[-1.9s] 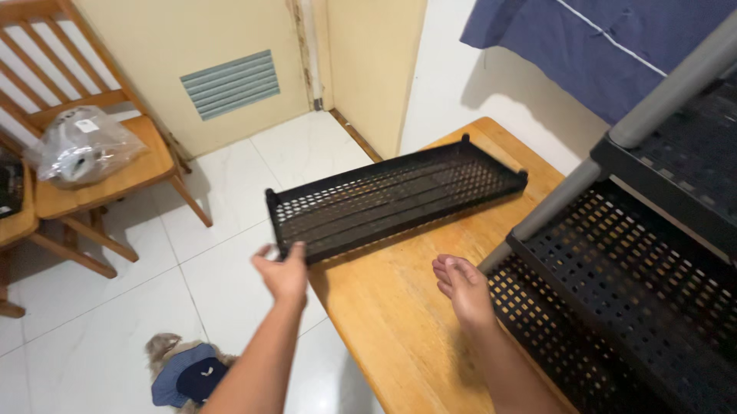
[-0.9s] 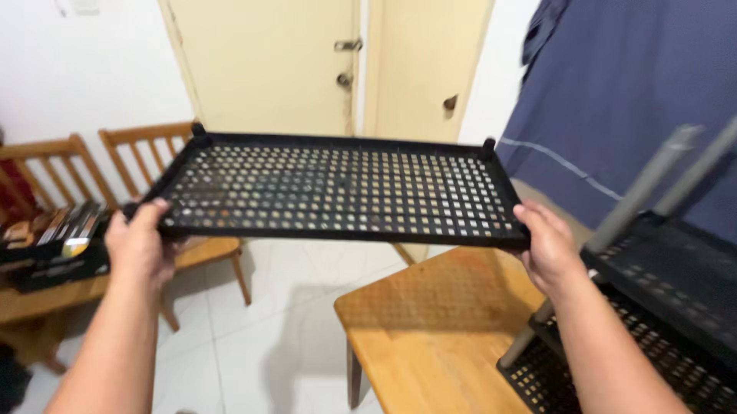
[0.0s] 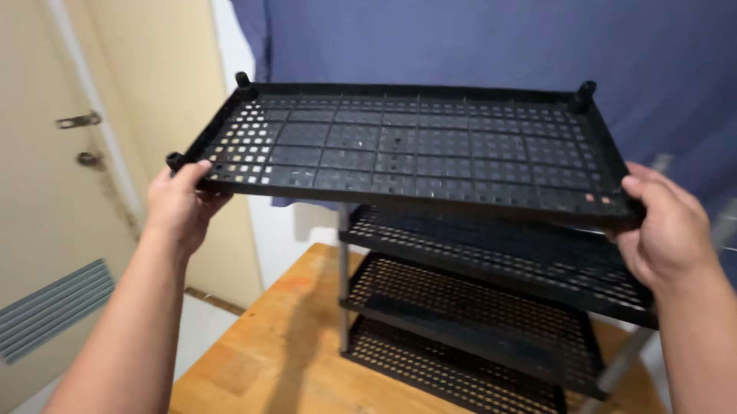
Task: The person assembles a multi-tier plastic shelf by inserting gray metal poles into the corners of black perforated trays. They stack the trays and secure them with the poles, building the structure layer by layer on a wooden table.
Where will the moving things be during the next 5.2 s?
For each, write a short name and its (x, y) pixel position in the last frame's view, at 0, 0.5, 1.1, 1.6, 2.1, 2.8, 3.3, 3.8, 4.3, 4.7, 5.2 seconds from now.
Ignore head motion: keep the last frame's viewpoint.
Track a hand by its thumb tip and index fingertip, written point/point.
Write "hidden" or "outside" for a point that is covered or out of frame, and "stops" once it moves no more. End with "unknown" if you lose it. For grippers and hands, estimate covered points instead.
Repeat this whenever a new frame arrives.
black perforated plastic tray: (405, 147) (474, 192) (459, 207) (515, 310) (511, 319) (560, 134) (527, 209) (533, 201) (535, 121) (514, 132) (519, 140)
left hand: (204, 163)/(207, 157) (270, 199)/(274, 191) (392, 181)/(379, 165) (463, 249)/(466, 233) (460, 257)/(457, 238) (353, 245)/(360, 232) (313, 209)/(322, 194) (322, 193)/(308, 164) (335, 81)/(340, 92) (337, 97)/(345, 105) (346, 109)/(354, 114)
right hand: (634, 179)/(613, 162) (719, 248)/(694, 224) (587, 378)/(600, 355) (588, 334)/(577, 320) (573, 340)/(564, 339) (606, 192)/(588, 174) outside outside outside outside/(725, 179) outside/(718, 178)

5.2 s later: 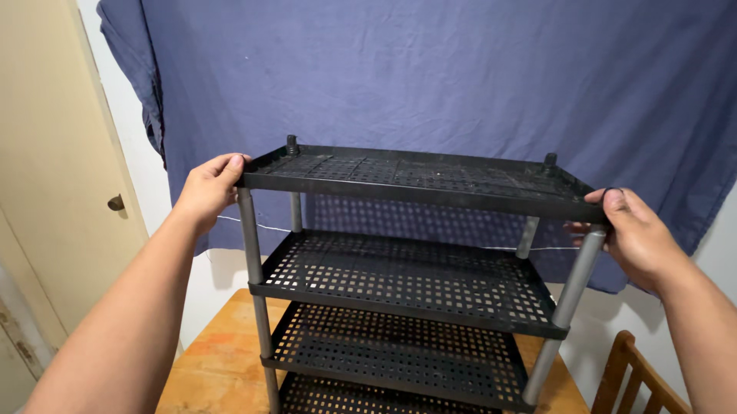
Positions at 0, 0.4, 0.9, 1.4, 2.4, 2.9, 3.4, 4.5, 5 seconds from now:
black perforated plastic tray: (420, 178) (420, 177) (419, 179) (417, 175) (468, 167) (486, 174) (483, 171) (475, 171) (549, 174)
left hand: (242, 157)/(253, 162) (241, 160)/(254, 164) (244, 165)/(259, 168) (245, 164)/(256, 166) (645, 191)/(641, 168) (626, 198)/(618, 179) (630, 198)/(623, 185) (639, 203)/(616, 180) (625, 193)/(599, 187)
right hand: (610, 190)/(586, 201) (614, 190)/(590, 198) (617, 190)/(593, 201) (621, 191)/(592, 195) (593, 229)/(599, 184) (618, 188)/(571, 213) (594, 191)/(578, 211) (607, 191)/(572, 211) (614, 204)/(595, 226)

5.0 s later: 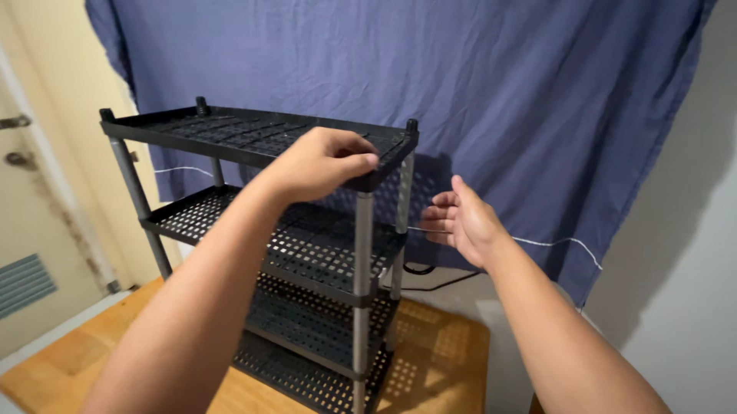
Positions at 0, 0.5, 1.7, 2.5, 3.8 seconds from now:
black perforated plastic tray: (267, 136) (301, 137) (306, 133) (302, 134) (298, 133)
left hand: (371, 160)/(371, 154) (385, 157)/(373, 150) (381, 168)/(388, 153) stops
right hand: (458, 179)/(437, 202) (464, 184)/(451, 199) (396, 147)/(398, 144) (394, 106)/(380, 141) (390, 116)/(371, 136)

